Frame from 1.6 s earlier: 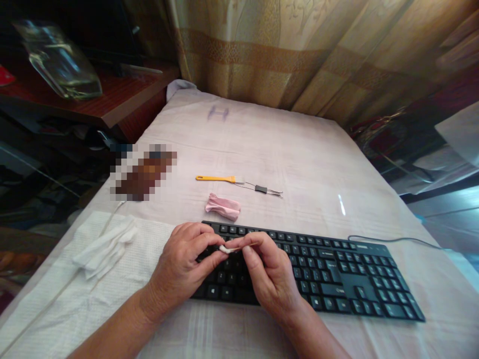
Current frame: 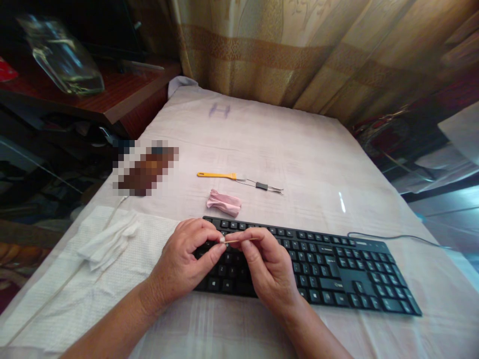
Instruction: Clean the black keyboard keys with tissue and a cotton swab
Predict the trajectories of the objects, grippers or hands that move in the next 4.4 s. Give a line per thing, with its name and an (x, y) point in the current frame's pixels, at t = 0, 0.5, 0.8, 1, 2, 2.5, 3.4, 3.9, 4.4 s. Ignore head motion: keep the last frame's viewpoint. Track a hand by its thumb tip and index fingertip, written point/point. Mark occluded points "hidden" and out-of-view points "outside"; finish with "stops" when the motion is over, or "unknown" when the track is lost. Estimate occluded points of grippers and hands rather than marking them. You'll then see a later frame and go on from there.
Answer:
thin wooden swab stick: (236, 241) (225, 243) (221, 246) (229, 253) (250, 243) (237, 240) (267, 234) (226, 238) (228, 246)
small white tissue wad: (222, 240) (218, 242) (213, 238) (214, 237) (222, 250) (222, 251) (209, 235) (215, 232) (219, 242)
left hand: (221, 241)/(222, 244) (214, 240)/(217, 248) (209, 237)/(211, 249) (210, 238)/(212, 248) (218, 251)/(223, 258) (218, 251)/(220, 258) (206, 237)/(209, 244) (214, 238)/(215, 237) (215, 247)/(219, 239)
right hand: (244, 241)/(234, 241) (240, 247)/(228, 247) (235, 253)/(222, 250) (233, 255)/(221, 253) (244, 242)/(237, 244) (234, 257)/(226, 264) (288, 228)/(277, 230) (236, 248)/(227, 242) (233, 250)/(225, 259)

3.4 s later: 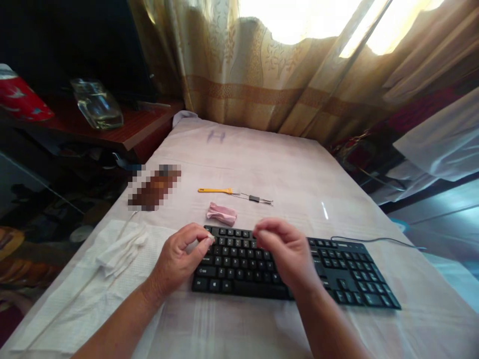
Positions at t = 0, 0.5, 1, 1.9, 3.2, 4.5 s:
thin wooden swab stick: (257, 231) (225, 238) (227, 246) (220, 254) (231, 254) (240, 230)
small white tissue wad: (211, 237) (216, 236) (219, 243) (216, 251) (218, 255) (235, 231)
left hand: (209, 239)/(211, 246) (215, 240)/(216, 240) (216, 247)/(220, 241) (211, 249)/(214, 255) (219, 255)/(220, 266) (198, 226)/(202, 224)
right hand: (272, 225)/(264, 228) (233, 246)/(226, 241) (231, 249)/(225, 257) (224, 257)/(218, 266) (226, 257)/(219, 259) (241, 230)/(237, 234)

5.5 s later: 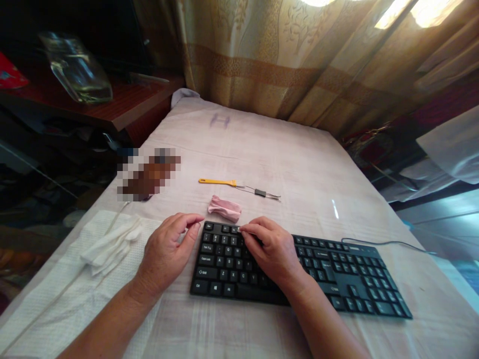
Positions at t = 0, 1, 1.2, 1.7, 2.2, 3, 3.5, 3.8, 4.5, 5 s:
thin wooden swab stick: (243, 230) (245, 231) (248, 230) (241, 243) (231, 248) (239, 255) (235, 251) (236, 256) (240, 253) (240, 256)
small white tissue wad: (239, 229) (241, 230) (244, 230) (228, 248) (226, 248) (225, 254) (226, 250) stops
left hand: (197, 225)/(203, 221) (198, 226)/(203, 223) (209, 238)/(214, 232) (226, 252)/(226, 249) (224, 251)/(225, 254) (223, 255)/(224, 261) (222, 251)/(225, 255) (220, 252)/(225, 260) (215, 250)/(219, 260) (215, 250)/(218, 260)
right hand: (245, 230)/(239, 233) (248, 229)/(244, 234) (251, 228)/(249, 236) (233, 242)/(236, 260) (231, 254)/(225, 252) (235, 254)/(227, 259) (235, 251)/(227, 256) (235, 254)/(221, 250) (238, 251)/(225, 251) (238, 253)/(223, 253)

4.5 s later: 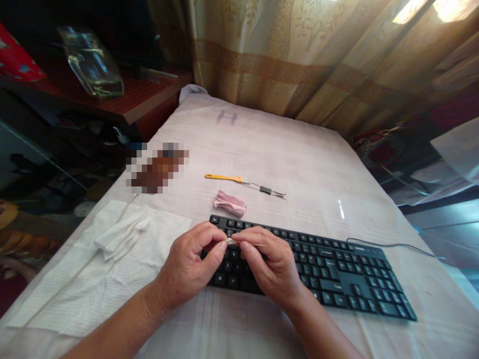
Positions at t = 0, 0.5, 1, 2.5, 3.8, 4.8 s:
thin wooden swab stick: (246, 244) (246, 247) (248, 244) (245, 240) (245, 238) (278, 295)
left hand: (222, 241)/(225, 251) (221, 241)/(223, 251) (223, 244)/(226, 253) (225, 242)/(229, 244) (227, 245)/(231, 242) (262, 292)/(259, 297)
right hand: (244, 243)/(231, 242) (244, 245)/(230, 244) (243, 243)/(228, 242) (239, 239)/(226, 246) (237, 240)/(232, 252) (291, 286)/(279, 307)

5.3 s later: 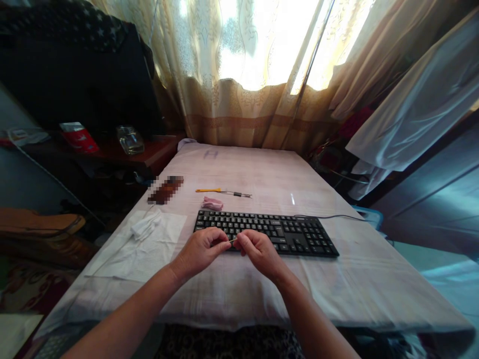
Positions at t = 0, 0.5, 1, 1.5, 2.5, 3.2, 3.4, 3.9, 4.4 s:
thin wooden swab stick: (234, 241) (233, 248) (234, 243) (230, 223) (223, 210) (222, 205) (217, 206) (213, 210) (212, 213)
small white tissue wad: hidden hidden hidden hidden (220, 211) (217, 206) (212, 207) (210, 211) (210, 213)
left hand: (228, 242)/(225, 248) (227, 241)/(224, 255) (231, 244)/(227, 251) (226, 224)/(227, 235) (198, 204)/(202, 206) (205, 211)/(208, 207) (209, 214)/(210, 210) (209, 214)/(210, 214) (209, 215)/(211, 218)
right hand: (236, 233)/(235, 249) (237, 238)/(234, 255) (237, 237)/(234, 251) (229, 221)/(228, 227) (224, 208)/(223, 213) (224, 206)/(220, 207) (219, 207)/(215, 207) (216, 212)/(210, 209) (215, 215)/(206, 213)

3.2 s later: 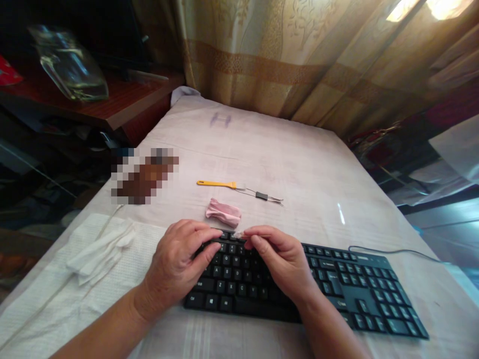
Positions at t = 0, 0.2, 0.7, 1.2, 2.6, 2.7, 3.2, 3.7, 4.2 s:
thin wooden swab stick: (247, 235) (241, 242) (233, 252) (229, 255) (236, 234) (236, 234) (233, 240) (233, 238) (233, 236)
small white tissue wad: (239, 235) (231, 242) (225, 248) (225, 254) (231, 233) (232, 233) (229, 240) (229, 237) (229, 235)
left hand: (215, 241)/(221, 234) (223, 251)/(225, 241) (222, 251)/(225, 250) (223, 256)/(226, 260) (195, 226)/(198, 226) (192, 223)/(196, 223) (193, 224)/(196, 225) (192, 222)/(195, 224) (190, 221)/(193, 223)
right hand: (251, 238)/(244, 237) (245, 245)/(236, 244) (239, 253)/(227, 250) (236, 262)/(219, 259) (239, 234)/(234, 239) (237, 235)/(233, 240) (236, 242)/(233, 247) (235, 240)/(233, 245) (236, 238)/(234, 244)

